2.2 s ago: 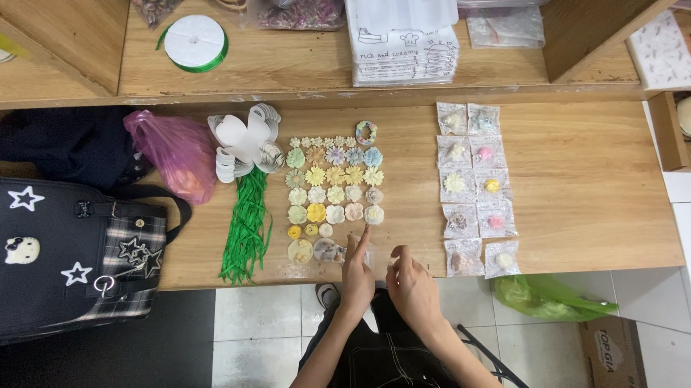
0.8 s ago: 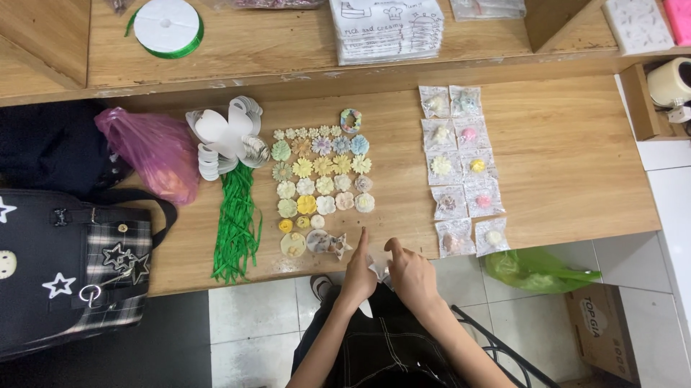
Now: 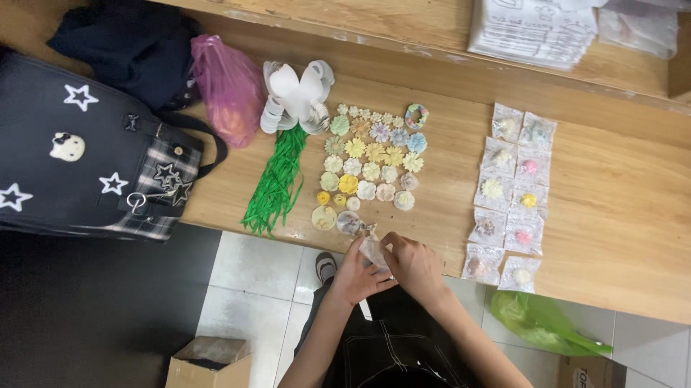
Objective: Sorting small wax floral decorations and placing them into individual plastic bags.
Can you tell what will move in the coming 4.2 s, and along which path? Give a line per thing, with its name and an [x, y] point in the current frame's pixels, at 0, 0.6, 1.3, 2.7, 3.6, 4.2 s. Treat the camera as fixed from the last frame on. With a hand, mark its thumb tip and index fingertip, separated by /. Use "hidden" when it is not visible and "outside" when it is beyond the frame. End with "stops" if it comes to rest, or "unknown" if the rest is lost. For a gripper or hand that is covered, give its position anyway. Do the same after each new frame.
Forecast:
printed plastic bag: [374, 253] [286, 275] [299, 269] [342, 213] [357, 191] [368, 197]
star-shaped wax decoration: [367, 231] [367, 231] [367, 237] [362, 237] [384, 213] [383, 206]
left hand: [360, 235]/[375, 243] [262, 269]/[286, 263] [279, 258]/[305, 252] [320, 197]/[327, 183] [328, 177]/[336, 156] [343, 185]/[348, 158]
right hand: [385, 247]/[387, 242] [359, 254]/[366, 225] [363, 252]/[377, 228] [363, 258]/[401, 233] [378, 230]/[428, 220] [380, 224]/[421, 219]

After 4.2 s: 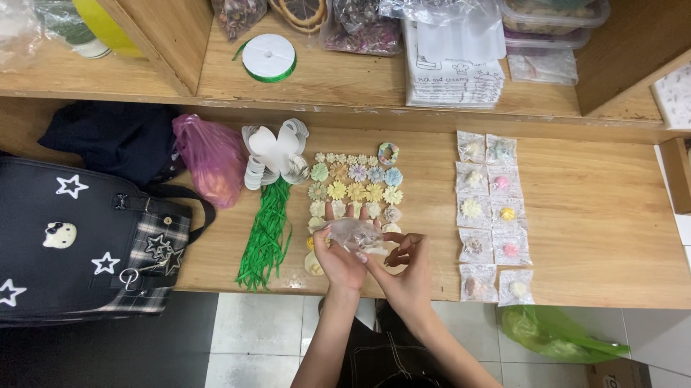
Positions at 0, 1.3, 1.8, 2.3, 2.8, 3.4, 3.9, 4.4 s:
printed plastic bag: [352, 234] [364, 248] [375, 253] [365, 240] [394, 238] [389, 233] [392, 229] [386, 222]
star-shaped wax decoration: [367, 239] [366, 247] [374, 252] [364, 238] [395, 230] [393, 230] [396, 226] [392, 220]
left hand: [327, 228]/[328, 202] [342, 238]/[358, 235] [356, 236]/[373, 235] [340, 225]/[357, 206] [386, 242]/[381, 209] [394, 237]/[384, 217] [396, 236]/[380, 213] [387, 229]/[385, 219]
right hand: [366, 257]/[402, 246] [379, 262]/[380, 244] [384, 260]/[395, 247] [384, 269]/[385, 250] [408, 279]/[405, 241] [401, 280]/[400, 257] [405, 277]/[401, 270] [415, 255]/[397, 250]

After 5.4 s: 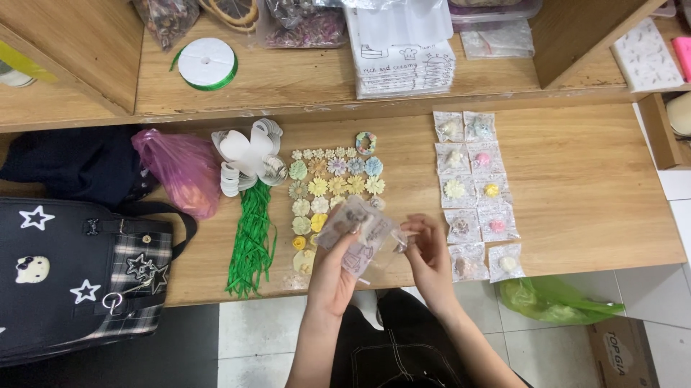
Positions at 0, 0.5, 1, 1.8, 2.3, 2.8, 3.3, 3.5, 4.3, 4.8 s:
printed plastic bag: [361, 234] [372, 271] [391, 256] [350, 266] [316, 240] [310, 251] [356, 244] [378, 239] [538, 171] hidden
star-shaped wax decoration: [360, 224] [372, 263] hidden hidden [333, 236] [337, 251] [371, 246] [386, 242] [515, 174] hidden
left hand: [353, 233]/[344, 204] [363, 255]/[377, 238] [380, 274]/[362, 217] [343, 251]/[343, 232] [298, 249]/[278, 224] [309, 256]/[322, 240] [363, 271]/[361, 242] [386, 268]/[378, 237] [495, 254]/[473, 236] unknown
right hand: [405, 242]/[407, 227] [394, 269]/[388, 249] [416, 225]/[409, 225] [388, 252]/[391, 225] [346, 248]/[363, 231] [332, 270]/[343, 249] [390, 233]/[391, 241] [411, 227]/[412, 234] [530, 184]/[524, 186] [487, 147]/[487, 148]

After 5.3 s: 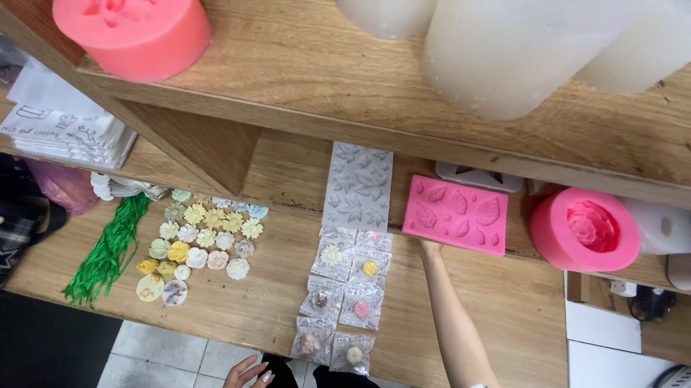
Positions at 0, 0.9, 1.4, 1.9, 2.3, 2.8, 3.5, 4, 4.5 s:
printed plastic bag: hidden hidden outside outside [87, 268] [94, 269] [94, 320] [122, 305] [183, 274]
left hand: [267, 372]/[255, 358] [229, 297]/[235, 275] unknown
right hand: [419, 215]/[433, 206] [93, 230]/[69, 199] [13, 144]/outside outside/[4, 208] [123, 289]/[151, 266] [116, 285]/[149, 253] [140, 314]/[137, 307] [163, 324]/[173, 298] [156, 312]/[157, 296]

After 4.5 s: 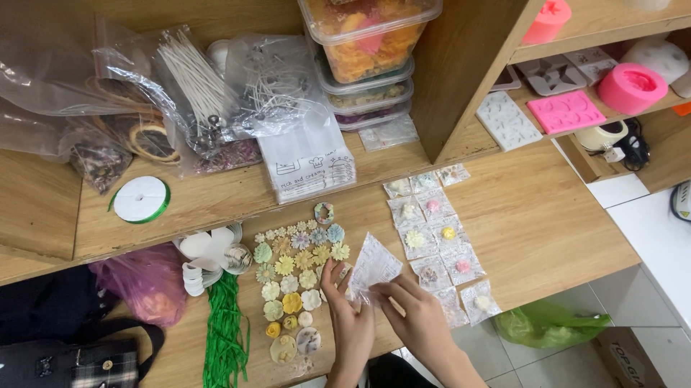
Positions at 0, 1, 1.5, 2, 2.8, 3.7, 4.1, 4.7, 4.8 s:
printed plastic bag: [373, 269] [366, 309] [360, 322] [357, 327] [357, 324] [303, 346] outside outside outside
round gray-white wax decoration: [308, 341] [308, 341] [308, 341] [308, 341] [308, 341] [308, 341] [308, 341] [300, 361] [300, 363]
left hand: [368, 293]/[333, 260] [359, 316]/[346, 277] [367, 331]/[339, 300] [353, 338]/[333, 299] [337, 304]/[366, 304] [278, 347]/[306, 333] outside outside outside
right hand: [380, 301]/[376, 287] [383, 311]/[386, 302] [368, 317]/[375, 314] [373, 321]/[376, 318] [364, 317]/[368, 315] [351, 297]/[358, 289] [306, 368]/[303, 337] [301, 379]/[308, 346] [303, 380]/[309, 348]

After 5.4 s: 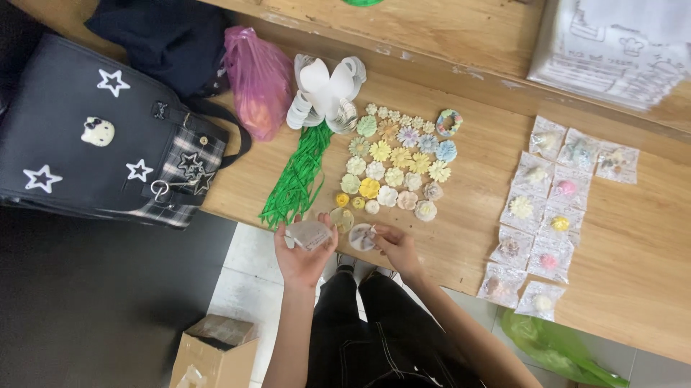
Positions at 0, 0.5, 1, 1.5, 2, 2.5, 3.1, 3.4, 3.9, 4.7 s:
printed plastic bag: [308, 234] [369, 198] [403, 197] [431, 213] [459, 225] [502, 240] [508, 228] [522, 211] [510, 238] [529, 244]
round gray-white wax decoration: [363, 237] [374, 228] [393, 213] [422, 208] [437, 217] [456, 218] [483, 218] [495, 218] [492, 240] [494, 246]
left hand: [282, 222]/[298, 214] [345, 182]/[361, 167] [379, 173]/[402, 158] [419, 187]/[448, 181] [446, 191]/[480, 203] [494, 227]/[507, 178] [489, 213]/[494, 175] [477, 205]/[495, 213] [489, 214]/[505, 220] [517, 267]/[525, 251]
right hand: [375, 236]/[374, 228] [399, 238]/[393, 228] [418, 232]/[413, 223] [431, 233]/[462, 225] [481, 243]/[486, 223] [527, 238]/[535, 214] [528, 233]/[560, 219] [509, 248]/[533, 235] [562, 236]/[549, 245] [562, 252]/[557, 269]

